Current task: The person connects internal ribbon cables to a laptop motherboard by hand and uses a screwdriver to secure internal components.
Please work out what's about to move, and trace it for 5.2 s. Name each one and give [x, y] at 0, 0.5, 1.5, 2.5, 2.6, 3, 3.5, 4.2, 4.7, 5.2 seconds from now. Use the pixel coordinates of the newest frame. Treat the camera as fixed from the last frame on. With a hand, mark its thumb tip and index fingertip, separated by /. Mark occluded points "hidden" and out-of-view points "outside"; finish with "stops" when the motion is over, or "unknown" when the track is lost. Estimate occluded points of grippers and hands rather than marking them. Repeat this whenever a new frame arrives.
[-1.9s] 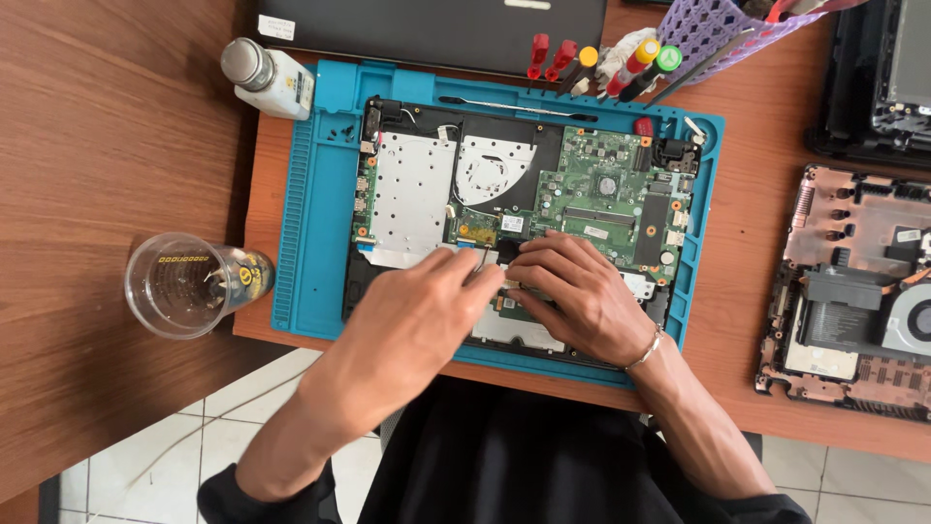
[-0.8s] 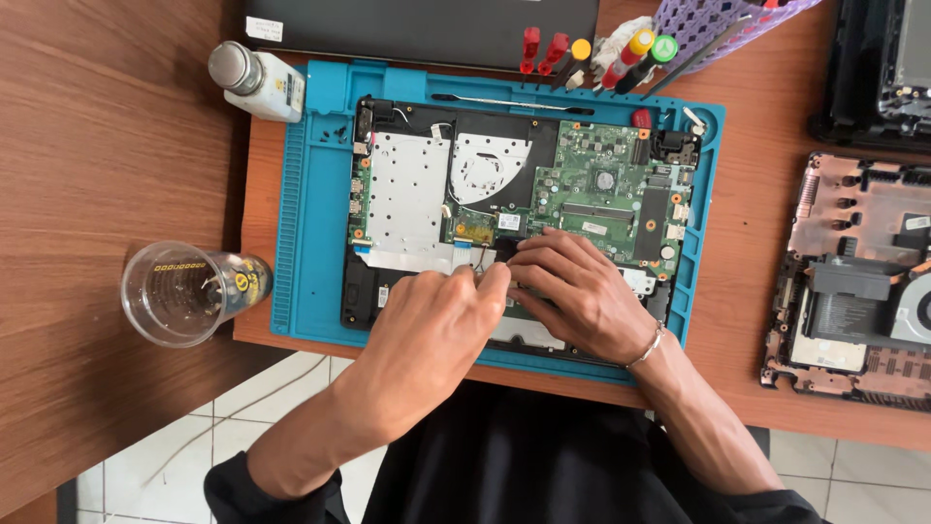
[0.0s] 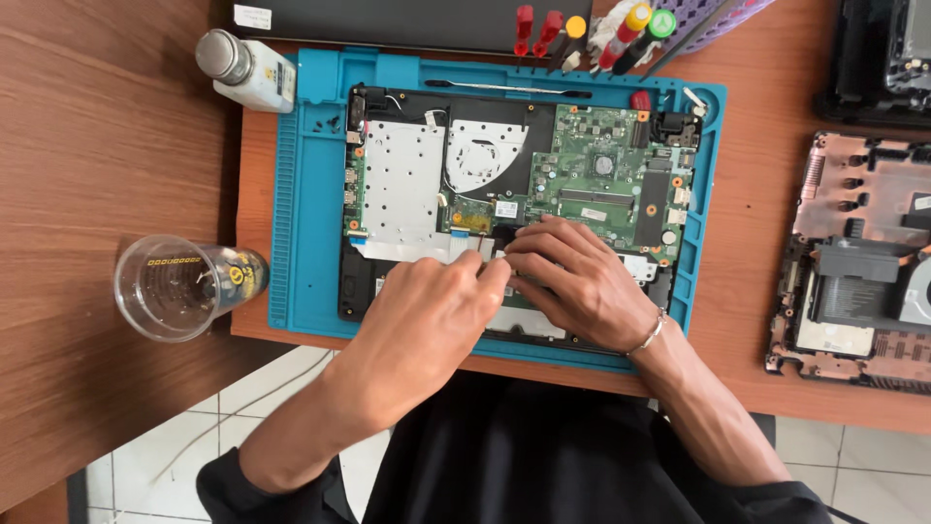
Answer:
left hand: [486, 293]/[481, 279] [471, 298]/[473, 274] [455, 294]/[468, 276] [478, 299]/[477, 292] [479, 299]/[478, 292] [477, 292]/[477, 277] [476, 286]/[478, 271] [471, 287]/[482, 265] [467, 290]/[475, 275] [426, 301]/[434, 276]
right hand: [516, 284]/[510, 259] [514, 283]/[508, 257] [518, 282]/[515, 257] [521, 285]/[516, 260] [520, 284]/[515, 258] [519, 282]/[515, 260] [517, 282]/[517, 262] [521, 283]/[520, 261] [521, 284]/[522, 264] [545, 302]/[544, 267]

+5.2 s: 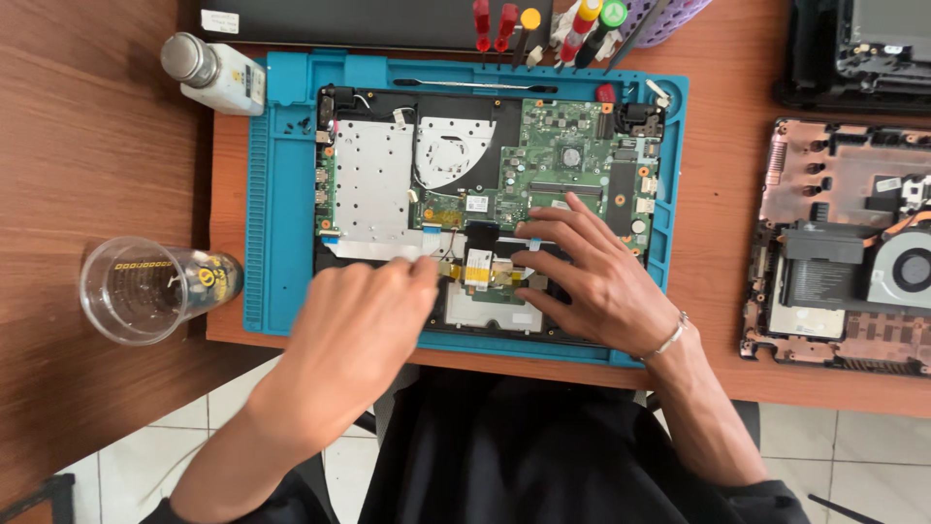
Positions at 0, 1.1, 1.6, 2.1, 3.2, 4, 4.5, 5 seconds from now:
narrow white ribbon cable with blue tip: [532, 250] [539, 253] [541, 251] [543, 252] [549, 247] [549, 242] stops
left hand: [399, 299]/[407, 274] [491, 290]/[495, 279] [496, 285]/[495, 278] [501, 288]/[505, 276] [542, 299]/[543, 292] [547, 296]/[558, 277] [553, 297]/[552, 297] [550, 301]/[550, 297]
right hand: [520, 296]/[517, 261] [553, 280]/[557, 267] [565, 283]/[546, 270] [571, 289]/[540, 270] [586, 293]/[558, 271] [592, 291]/[574, 269] stops

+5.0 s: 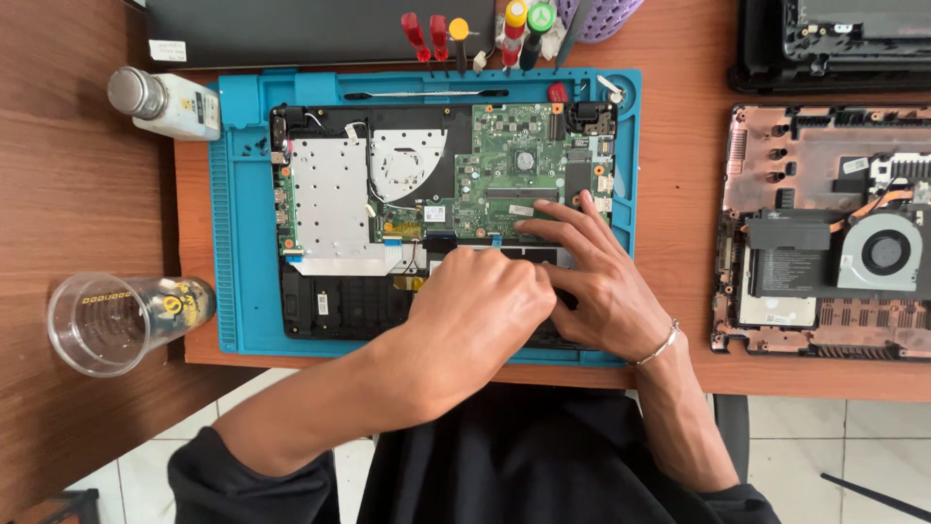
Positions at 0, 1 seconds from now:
narrow white ribbon cable with blue tip: [496, 243] [492, 263]
left hand: [503, 307]/[503, 302] [452, 305]/[451, 294]
right hand: [553, 298]/[528, 275] [536, 278]/[518, 264]

